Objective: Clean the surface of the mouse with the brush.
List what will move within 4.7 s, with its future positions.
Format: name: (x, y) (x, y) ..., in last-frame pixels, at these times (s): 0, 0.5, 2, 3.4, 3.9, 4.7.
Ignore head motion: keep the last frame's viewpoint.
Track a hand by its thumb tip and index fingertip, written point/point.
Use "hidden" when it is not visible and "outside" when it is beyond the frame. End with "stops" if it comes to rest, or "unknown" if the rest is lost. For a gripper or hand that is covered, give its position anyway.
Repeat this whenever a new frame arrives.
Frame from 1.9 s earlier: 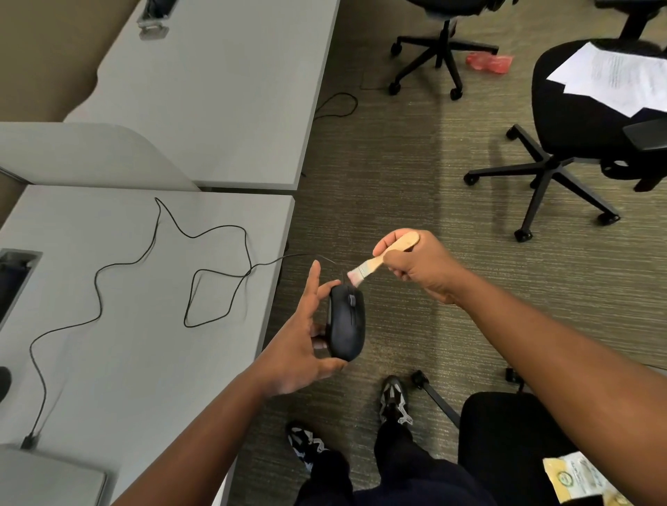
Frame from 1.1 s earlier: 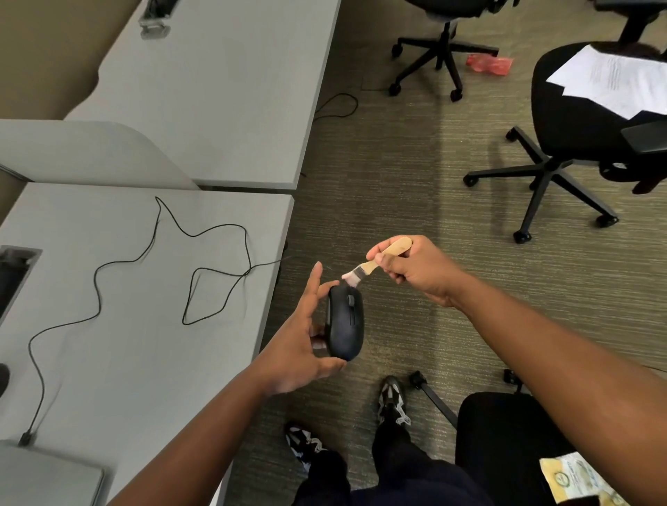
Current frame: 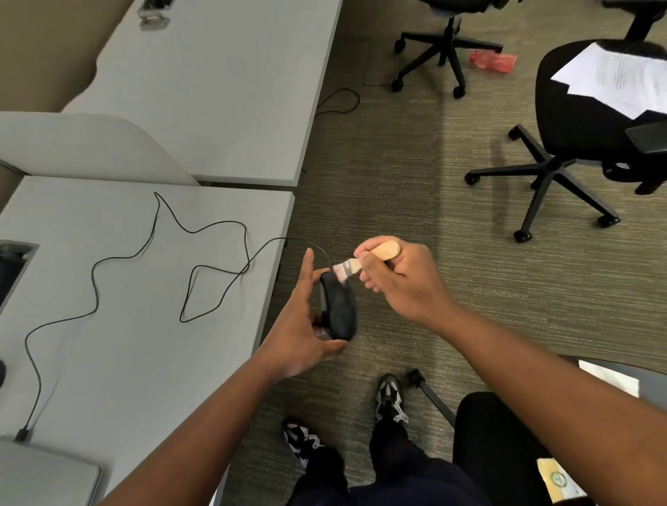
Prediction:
black wired computer mouse: (339, 307) (336, 306) (338, 305) (334, 302) (330, 293) (329, 295)
small wooden-handled brush: (366, 260) (363, 278) (363, 256) (379, 276) stops
right hand: (363, 255)/(357, 266) (363, 267)/(356, 280) (359, 260)/(350, 260) (380, 279)/(372, 280) (381, 270)/(368, 278) (377, 273)/(366, 283)

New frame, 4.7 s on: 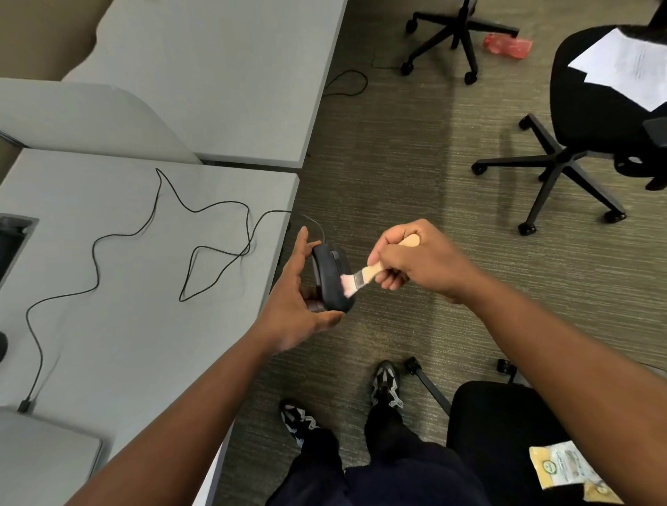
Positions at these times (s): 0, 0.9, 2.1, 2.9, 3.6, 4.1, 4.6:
small wooden-handled brush: (380, 264) (380, 241) (357, 244) (357, 247) (349, 290) (353, 272) (363, 267)
left hand: (342, 326)/(313, 232) (344, 334)/(318, 234) (340, 327)/(318, 234) (343, 331)/(310, 231) (334, 322)/(277, 223) (336, 318)/(315, 238) (335, 310)/(317, 245)
right hand: (383, 258)/(371, 267) (379, 253)/(370, 248) (358, 249)/(349, 258) (358, 247)/(349, 258) (346, 305)/(333, 298) (353, 285)/(341, 283) (363, 281)/(353, 279)

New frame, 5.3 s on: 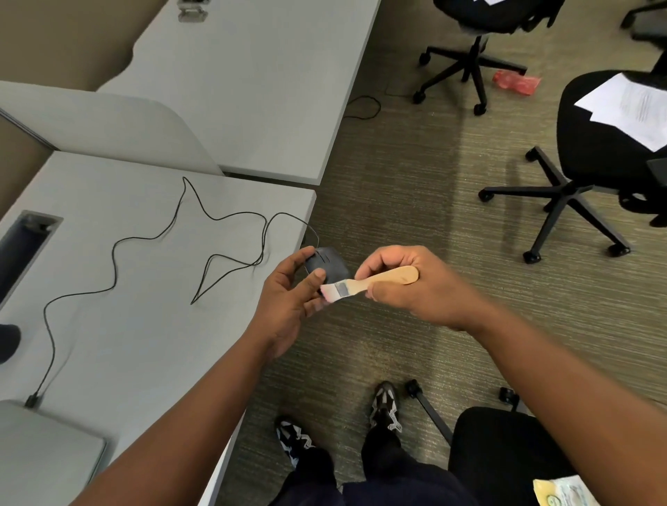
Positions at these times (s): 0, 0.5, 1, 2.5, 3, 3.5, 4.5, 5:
black wired computer mouse: (329, 269) (317, 272) (312, 278) (312, 279) (312, 281) (306, 274) (310, 289) (316, 298)
small wooden-handled brush: (370, 283) (371, 269) (372, 257) (354, 253) (349, 249) (347, 260) (372, 239) (371, 239)
left hand: (320, 275)/(316, 250) (307, 278)/(305, 254) (300, 289)/(297, 254) (305, 296)/(310, 253) (304, 296)/(313, 254) (300, 290)/(312, 253) (318, 301)/(328, 255) (314, 322)/(331, 271)
right hand: (371, 291)/(361, 284) (370, 282)/(360, 268) (373, 262)/(364, 253) (352, 259)/(344, 254) (347, 257)/(341, 256) (347, 265)/(340, 263) (370, 239)/(374, 239) (372, 241)/(367, 239)

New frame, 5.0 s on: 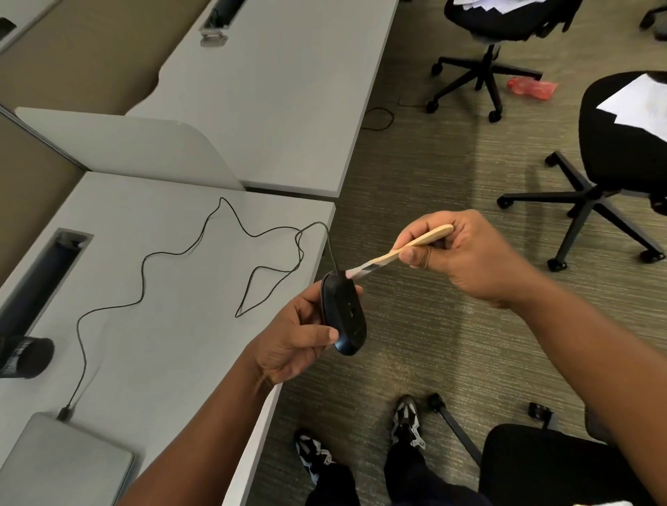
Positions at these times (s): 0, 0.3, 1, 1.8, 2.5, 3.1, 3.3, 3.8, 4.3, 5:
black wired computer mouse: (343, 312) (345, 320) (343, 319) (344, 316) (342, 319) (350, 325) (352, 326) (348, 326) (348, 324) (337, 298)
small wooden-handled brush: (399, 252) (392, 258) (400, 253) (379, 262) (414, 259) (407, 261) (405, 267) (417, 258) (409, 260) (397, 253)
left hand: (342, 338)/(356, 285) (338, 341)/(359, 290) (337, 339)/(356, 288) (339, 342)/(359, 288) (332, 351)/(355, 290) (342, 359)/(364, 301) (345, 354)/(367, 300) (339, 357)/(363, 299) (338, 352)/(363, 297) (336, 302)/(358, 265)
right hand: (401, 255)/(396, 253) (397, 264)/(389, 259) (405, 258)/(396, 252) (380, 273)/(373, 268) (418, 264)/(409, 261) (413, 266)/(403, 260) (412, 270)/(402, 263) (418, 264)/(411, 260) (413, 264)/(406, 259) (401, 261)/(392, 256)

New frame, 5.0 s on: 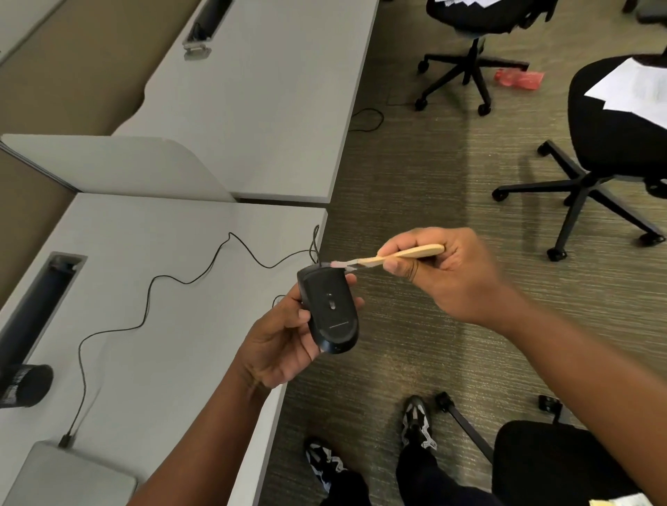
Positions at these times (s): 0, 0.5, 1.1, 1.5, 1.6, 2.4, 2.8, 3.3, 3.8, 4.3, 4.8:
black wired computer mouse: (329, 308) (332, 309) (317, 299) (320, 294) (318, 293) (319, 281) (322, 271) (321, 272) (324, 280) (326, 286) (322, 289)
small wooden-handled brush: (386, 259) (384, 270) (372, 291) (373, 271) (369, 283) (376, 274) (374, 294) (377, 290) (392, 279) (385, 284) (366, 301)
left hand: (328, 313)/(349, 272) (325, 307)/(343, 273) (306, 283)/(333, 278) (311, 280)/(335, 274) (309, 280)/(334, 273) (303, 275)/(323, 270) (303, 269)/(317, 262) (307, 271)/(312, 260) (322, 275)/(308, 265) (324, 281)/(314, 272) (344, 306)/(309, 268)
right hand: (390, 267)/(381, 262) (381, 278)/(372, 276) (373, 295)/(364, 292) (369, 273)/(363, 268) (367, 290)/(359, 287) (377, 271)/(369, 271) (374, 285)/(363, 286) (373, 284)/(363, 285) (388, 277)/(381, 273) (381, 281)/(375, 277) (363, 293)/(355, 290)

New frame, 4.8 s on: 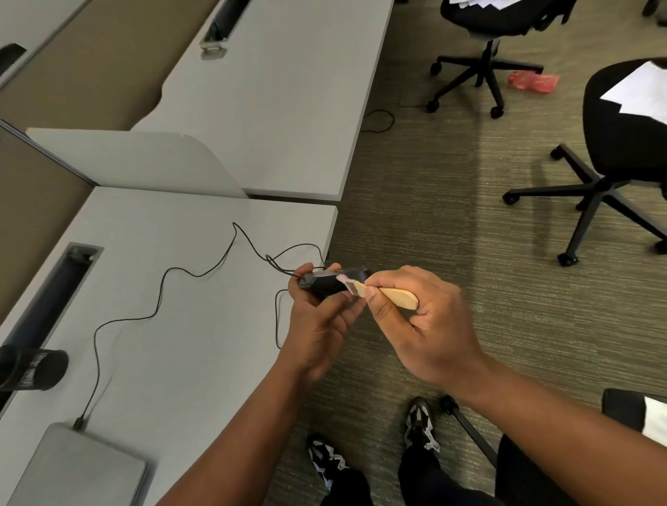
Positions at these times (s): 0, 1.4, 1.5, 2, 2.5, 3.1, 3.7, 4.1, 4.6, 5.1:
black wired computer mouse: (332, 283) (334, 292) (336, 295) (339, 292) (345, 295) (348, 301) (352, 309) stops
small wooden-handled brush: (377, 293) (384, 268) (390, 259) (406, 231) (381, 262) (369, 278) (358, 287) (382, 249) (369, 285) (378, 280)
left hand: (354, 300)/(321, 262) (346, 321)/(337, 265) (348, 322)/(341, 267) (346, 321)/(338, 262) (347, 324)/(339, 271) (348, 327)/(320, 245) (353, 332)/(310, 250) (355, 335)/(326, 253) (354, 333)/(312, 252) (356, 334)/(315, 257)
right hand: (375, 286)/(366, 283) (384, 269)/(375, 267) (389, 261)/(381, 261) (394, 237)/(387, 236) (380, 268)/(367, 266) (371, 285)/(357, 279) (355, 295)/(339, 290) (379, 255)/(371, 247) (369, 290)/(358, 288) (378, 287)/(370, 289)

